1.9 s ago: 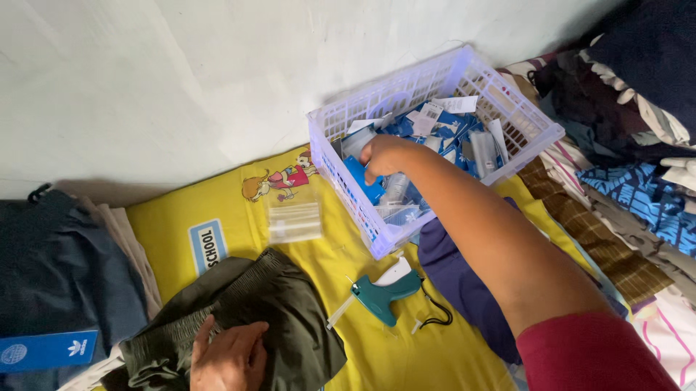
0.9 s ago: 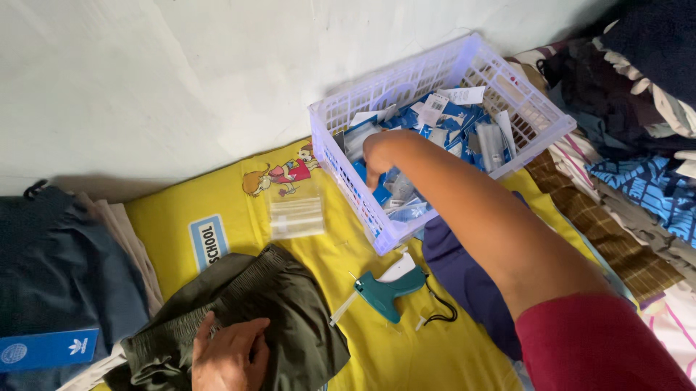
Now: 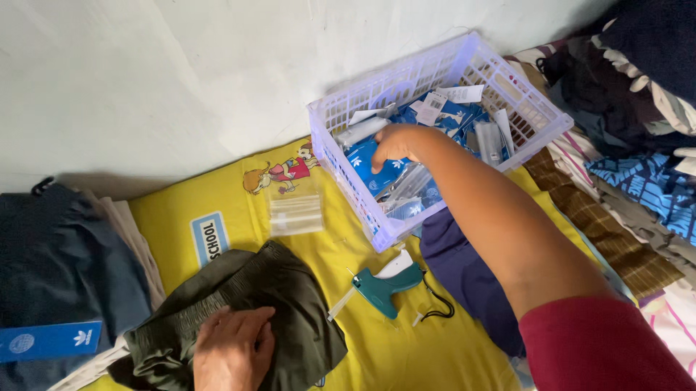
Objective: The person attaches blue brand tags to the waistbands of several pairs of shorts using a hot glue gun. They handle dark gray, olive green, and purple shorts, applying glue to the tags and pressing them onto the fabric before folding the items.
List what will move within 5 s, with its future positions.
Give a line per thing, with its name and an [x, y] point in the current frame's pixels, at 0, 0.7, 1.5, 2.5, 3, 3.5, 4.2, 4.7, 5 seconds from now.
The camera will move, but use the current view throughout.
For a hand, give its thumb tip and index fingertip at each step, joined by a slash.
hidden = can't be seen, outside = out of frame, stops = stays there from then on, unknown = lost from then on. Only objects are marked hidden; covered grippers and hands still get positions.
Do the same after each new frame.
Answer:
bunch of blue brand tags: [383, 169] [421, 182] [403, 203] [428, 152] hidden [258, 304] [245, 326] [227, 359] [227, 359]
left hand: [263, 324]/[271, 311] [343, 288]/[353, 276] [339, 318]/[347, 305] [311, 322]/[316, 307] [267, 334]/[270, 319] [267, 332]/[262, 320] [258, 338]/[247, 319] [253, 340]/[237, 324] [248, 337]/[233, 321]
right hand: [372, 173]/[378, 138] [407, 163]/[390, 145] [420, 187]/[422, 169] [410, 117]/[405, 101] [320, 173]/[315, 149] [286, 225]/[301, 191] [323, 210]/[317, 194] [324, 238]/[319, 229] [322, 241]/[319, 234]

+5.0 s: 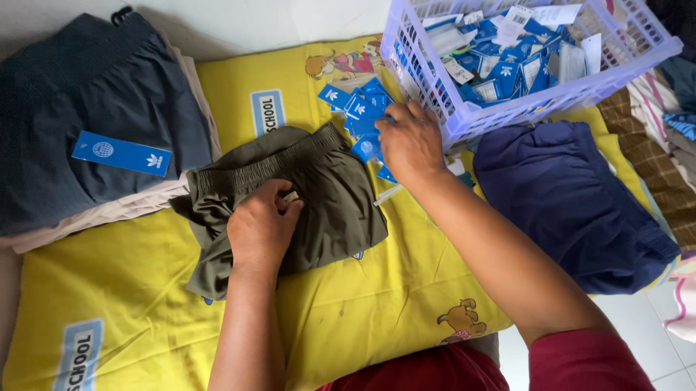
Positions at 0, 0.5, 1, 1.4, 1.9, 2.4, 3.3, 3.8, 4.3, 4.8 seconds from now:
single blue brand tag: hidden hidden hidden [357, 126] [305, 194] [314, 188] [308, 200] stops
teal tagging gun: [462, 176] [462, 176] [462, 176] [462, 176] [462, 176] [462, 176] [462, 176] [462, 176] [427, 191] [422, 201]
left hand: [297, 206]/[286, 188] [285, 214]/[272, 189] [276, 209]/[267, 192] [259, 214]/[257, 191] [272, 205]/[274, 200] [279, 201]/[282, 198] [277, 210]/[284, 195] [280, 208]/[278, 196] [283, 201]/[283, 196] [281, 200]/[282, 196]
right hand: [381, 134]/[380, 125] [376, 170]/[370, 142] [374, 134]/[370, 113] [374, 127]/[371, 119] [318, 195]/[314, 188] [326, 188]/[322, 182] [323, 199]/[315, 192] [315, 201]/[311, 188] [451, 198]/[435, 178] [443, 215]/[434, 188]

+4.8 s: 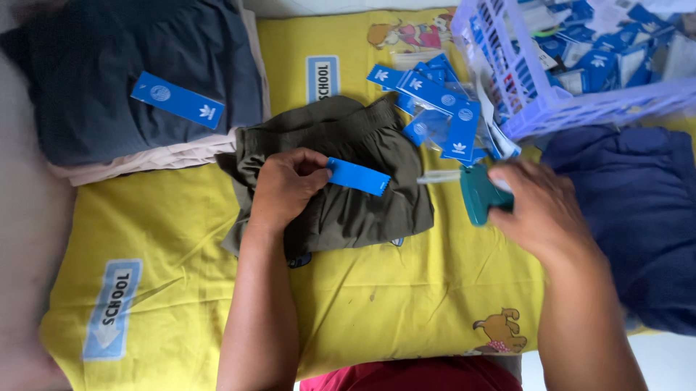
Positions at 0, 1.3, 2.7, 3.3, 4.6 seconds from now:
single blue brand tag: [358, 177] [335, 183] [345, 169] stops
olive green shorts: [332, 185] [322, 180] [325, 181] [323, 178] [321, 175]
teal tagging gun: [484, 192] [354, 156] [349, 186] [352, 180] [371, 162]
right hand: [497, 213]/[492, 182] [367, 193]/[362, 182] [364, 201]/[355, 178] [363, 198]/[354, 176] [359, 191]/[358, 177]

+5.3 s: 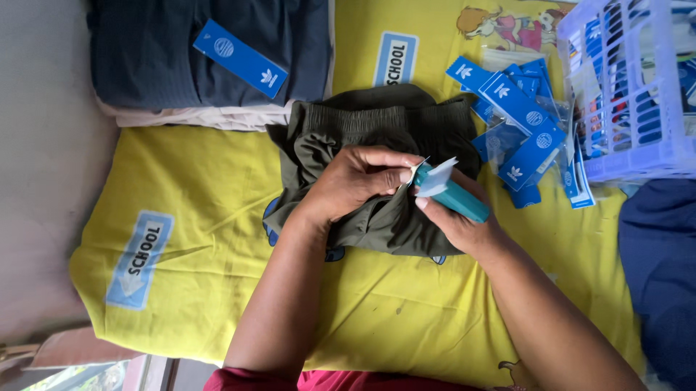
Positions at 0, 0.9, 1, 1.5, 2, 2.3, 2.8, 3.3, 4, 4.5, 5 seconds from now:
single blue brand tag: [419, 172] [421, 169] [421, 170] [418, 166] [410, 169] [401, 168] [401, 168] [401, 168] [390, 166] [388, 168] [238, 240]
olive green shorts: [375, 174] [368, 176] [366, 177] [368, 177] [377, 178] [385, 176] [384, 174] [370, 171] [370, 167] [360, 175] [219, 223]
teal tagging gun: [452, 195] [456, 190] [458, 187] [458, 181] [515, 177] [538, 165] [525, 164] [535, 185] stops
left hand: [412, 177]/[418, 158] [419, 186]/[425, 157] [419, 186]/[423, 156] [411, 191]/[414, 157] [381, 180]/[403, 165] [370, 153]/[363, 149] [308, 138]/[307, 134] [296, 122]/[280, 104] [298, 131]/[282, 109] [295, 155]/[316, 141] [92, 185]/[130, 153]
right hand: [417, 196]/[419, 189] [416, 192]/[423, 199] [421, 196]/[427, 206] [416, 194]/[416, 186] [483, 185]/[473, 188] [530, 177]/[555, 137] [512, 190]/[547, 154] [440, 152]/[454, 115] [429, 134]/[443, 110] [427, 146]/[413, 111] [300, 184]/[289, 141]

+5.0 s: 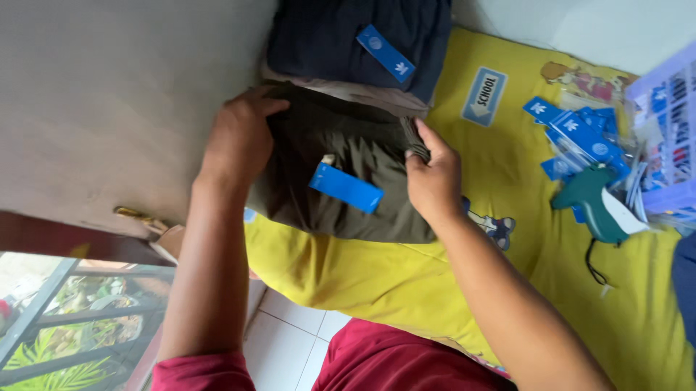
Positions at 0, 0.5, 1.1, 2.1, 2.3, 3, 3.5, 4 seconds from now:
single blue brand tag: [346, 188] [315, 163] [315, 163] [318, 166] [325, 170] [291, 175] [301, 176] [301, 176]
olive green shorts: [339, 168] [314, 165] stops
left hand: [263, 117]/[297, 101] [281, 123]/[291, 99] [299, 153]/[286, 121] [308, 164]/[311, 132] [293, 157]/[304, 127] [295, 168]/[297, 140] [312, 190]/[308, 150] [307, 187]/[310, 143]
right hand: [410, 153]/[413, 118] [340, 150]/[346, 108] [309, 172]/[332, 122] [323, 178]/[312, 157] [332, 185]/[326, 156] [317, 185]/[309, 160] [320, 188]/[337, 142] [395, 220]/[407, 176]

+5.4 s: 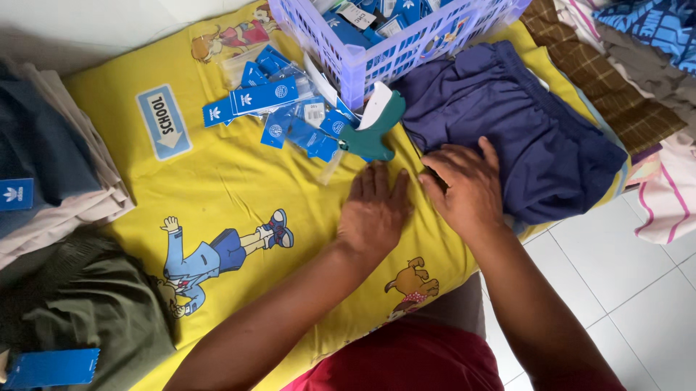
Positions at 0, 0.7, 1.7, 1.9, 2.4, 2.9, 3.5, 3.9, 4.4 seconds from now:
purple shorts: [517, 130] [516, 128] [419, 181] [378, 184] [212, 239] [237, 223] [240, 222] [236, 224] [236, 228]
left hand: [409, 207]/[403, 171] [423, 155]/[440, 137] [380, 178]/[372, 146] [322, 213]/[310, 181] [170, 336]/[158, 359] [178, 219]/[179, 218] [168, 213]/[168, 198] [186, 215]/[185, 209] [194, 215]/[192, 207]
right hand: [422, 176]/[423, 159] [472, 148]/[474, 138] [466, 179]/[482, 148] [443, 176]/[455, 155] [230, 187]/[179, 152] [213, 215]/[215, 208] [226, 203]/[228, 195] [226, 201]/[225, 192] [216, 183]/[224, 179]

